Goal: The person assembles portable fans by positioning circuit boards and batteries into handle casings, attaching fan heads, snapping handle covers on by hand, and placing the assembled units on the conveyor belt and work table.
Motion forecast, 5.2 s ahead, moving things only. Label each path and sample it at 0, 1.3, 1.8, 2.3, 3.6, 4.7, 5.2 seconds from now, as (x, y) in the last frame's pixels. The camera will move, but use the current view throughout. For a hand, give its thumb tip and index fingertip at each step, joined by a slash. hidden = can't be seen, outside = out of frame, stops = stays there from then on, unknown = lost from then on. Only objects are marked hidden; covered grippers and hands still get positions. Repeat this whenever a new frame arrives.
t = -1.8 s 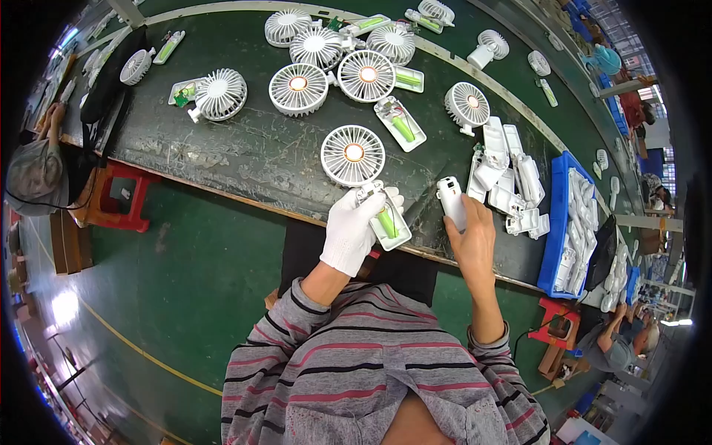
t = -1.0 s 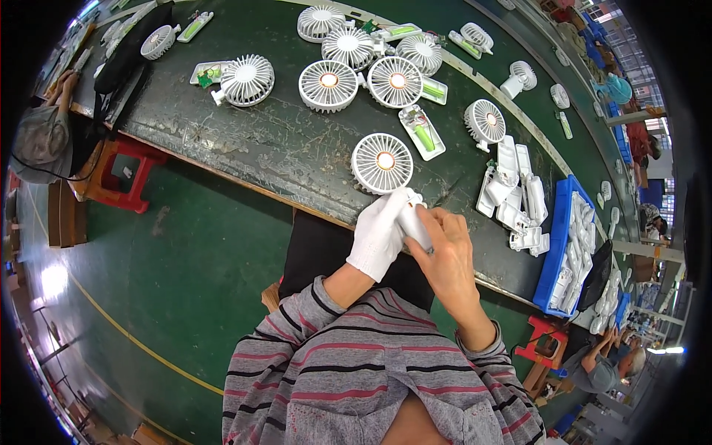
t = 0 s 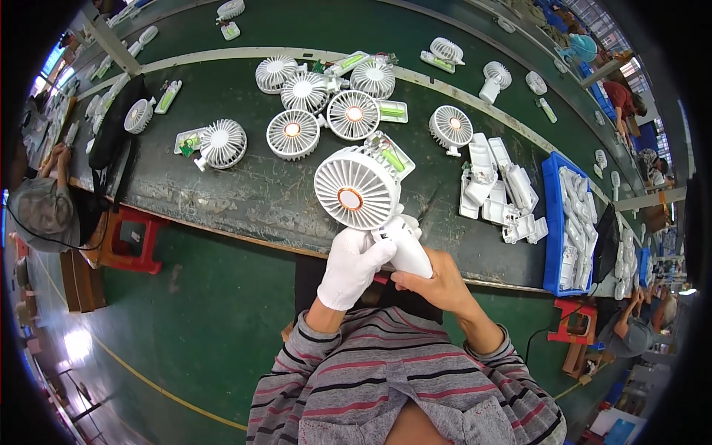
white handheld fan: (366, 201) (482, 64) stops
white handle cover: (405, 248) (490, 83) stops
white handheld fan: (445, 52) (445, 52) (516, 29) (603, 97) (437, 225) (409, 242) (365, 218)
left hand: (398, 243)/(397, 208) (368, 199)/(371, 184) (372, 187)/(374, 176) (404, 215)/(406, 175) (395, 258)/(404, 240) (409, 260)/(413, 267) (369, 232)/(383, 233)
right hand: (395, 279)/(396, 264) (435, 53)/(446, 44) (481, 58)/(497, 51) (596, 94)/(561, 39) (454, 221)/(457, 184) (426, 232)/(433, 194) (405, 256)/(397, 234)

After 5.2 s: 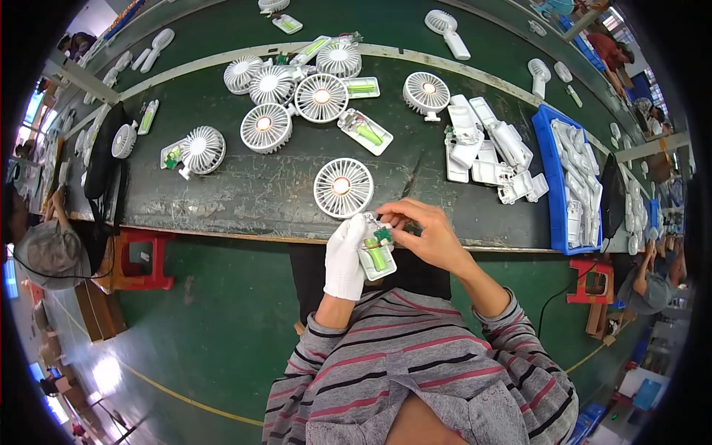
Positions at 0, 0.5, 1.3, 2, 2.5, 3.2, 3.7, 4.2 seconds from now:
white handheld fan: (350, 200) (360, 200) (360, 199) (367, 199) (366, 200) (365, 201) (353, 204) (352, 199)
left hand: (356, 214)/(371, 213) (364, 218)/(378, 218) (365, 218)/(379, 222) (362, 220)/(376, 216) (362, 219)/(381, 217) (364, 224)/(376, 218) (362, 235)/(370, 224) (367, 230)/(375, 218)
right hand: (395, 233)/(382, 211) (390, 225)/(386, 215) (388, 222)/(385, 210) (387, 228)/(387, 222) (390, 225)/(387, 220) (389, 241)/(381, 231) (378, 240)/(373, 232) (374, 230)/(378, 222)

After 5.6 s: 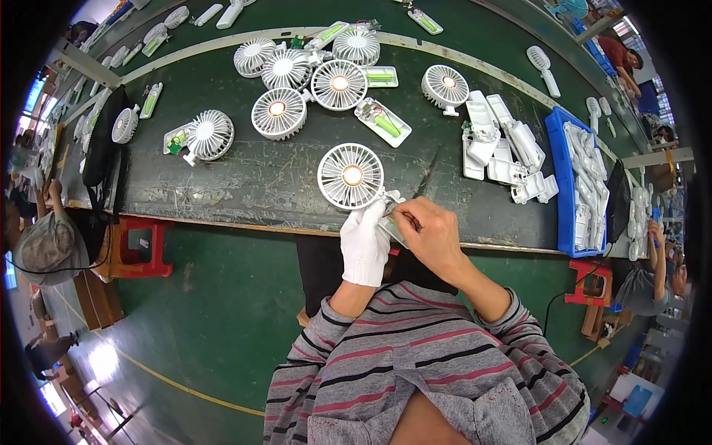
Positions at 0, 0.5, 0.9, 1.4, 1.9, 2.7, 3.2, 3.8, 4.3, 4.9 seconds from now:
white handheld fan: (357, 186) (363, 183) (362, 183) (359, 181) (373, 178) (360, 165) (361, 161) (369, 161) (370, 159) (356, 175)
white handle cover: (482, 146) (482, 146) (476, 156) (469, 168) (458, 184) (443, 176) (409, 191) (408, 193) (411, 191) (404, 214)
left hand: (377, 201)/(380, 190) (379, 201)/(384, 195) (376, 200)/(387, 195) (374, 199)/(385, 195) (389, 194)/(400, 197) (388, 185)/(392, 174) (379, 171)/(391, 166) (399, 179)/(401, 174) (401, 180)/(399, 166) (397, 212)/(397, 187)
right hand: (400, 215)/(403, 211) (399, 208)/(406, 203) (457, 143)/(464, 125) (466, 158)/(472, 153) (452, 178)/(464, 153) (443, 193)/(448, 162) (410, 205)/(407, 174) (414, 211)/(408, 178) (416, 210)/(416, 176) (395, 244)/(408, 228)

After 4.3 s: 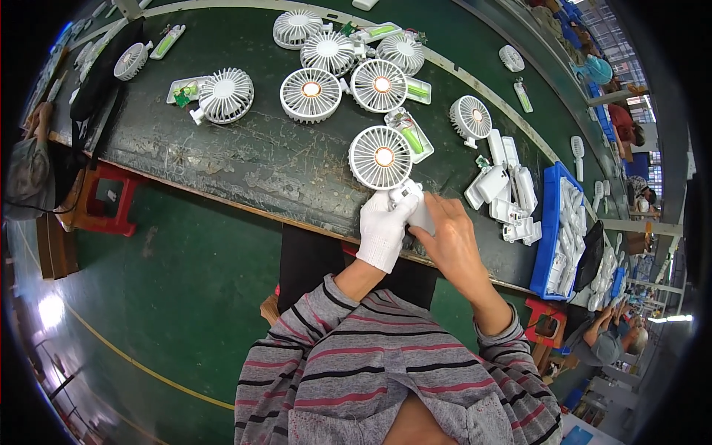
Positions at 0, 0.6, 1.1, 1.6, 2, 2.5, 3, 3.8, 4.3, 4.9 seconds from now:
white handheld fan: (386, 169) (374, 183) (413, 180) (444, 202) (431, 162) (389, 141) (380, 150) (368, 175) (364, 177) (363, 183)
white handle cover: (415, 209) (415, 232) (435, 245) (426, 245) hidden hidden hidden (434, 199) (434, 188) (408, 173)
left hand: (411, 197)/(410, 183) (413, 232)/(414, 206) (432, 246)/(431, 202) (431, 253)/(422, 203) (420, 211)/(405, 167) (411, 189)/(399, 159) (413, 172)/(413, 155) (385, 183)/(400, 179) (380, 194)/(396, 191) (384, 210)/(388, 202)
right hand: (420, 230)/(428, 198) (395, 260)/(407, 246) (442, 258)/(415, 256) (443, 234)/(439, 196) (427, 195)/(422, 161) (404, 177)/(401, 133) (405, 197)/(405, 165) (430, 219)/(442, 179) (433, 204)/(441, 177) (389, 209)/(393, 205)

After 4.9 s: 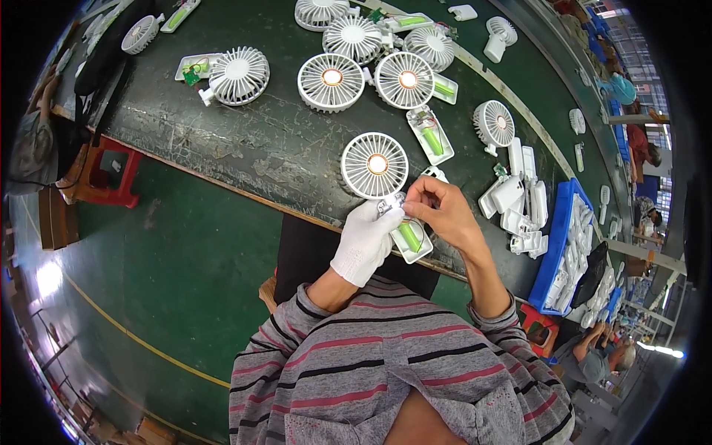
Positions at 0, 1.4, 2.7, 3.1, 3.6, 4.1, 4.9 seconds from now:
white handheld fan: (380, 178) (391, 178) (394, 173) (401, 173) (410, 176) (439, 168) (519, 196)
white handle cover: (433, 176) (433, 176) (426, 218) (427, 219) (435, 234) (453, 224) (502, 231)
left hand: (399, 209)/(404, 200) (407, 216)/(412, 205) (416, 189)/(423, 183) (423, 202)/(425, 185) (427, 228)/(431, 189) (436, 216)/(434, 191) (373, 156)/(368, 129)
right hand: (404, 208)/(408, 205) (414, 213)/(406, 204) (426, 231)/(437, 197) (425, 234)/(443, 204) (409, 257)/(412, 246) (430, 239)/(438, 228) (489, 231)/(493, 229)

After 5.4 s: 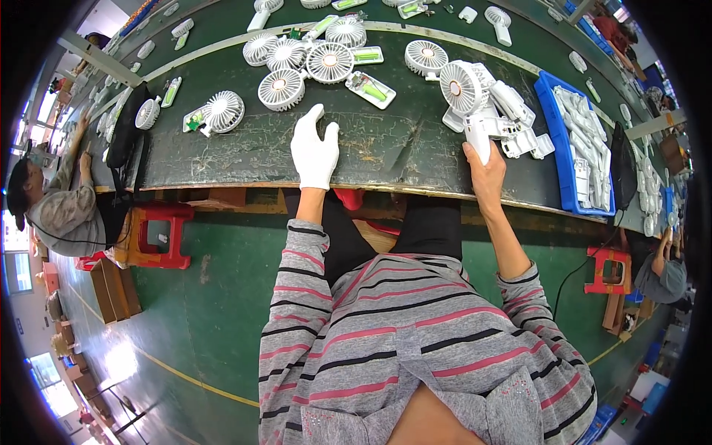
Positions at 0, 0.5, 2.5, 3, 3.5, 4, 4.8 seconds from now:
white handheld fan: (465, 97) (458, 94) outside stops
white handle cover: (477, 138) (474, 134) (424, 10) (424, 10) (424, 10) (424, 10) hidden
white fan with open handle: outside outside outside outside (233, 74) stops
white fan with open handle: outside outside outside outside outside (469, 30) outside
left hand: (333, 125)/(319, 108) (328, 120)/(316, 104) (323, 139)/(324, 126) (288, 67)/(287, 50) (278, 75)/(260, 60) (284, 67)/(270, 59) (272, 97)/(251, 84)
right hand: (467, 145)/(476, 144) (466, 142)/(473, 141) (380, 11)/outside outside outside (481, 17)/(500, 30) outside

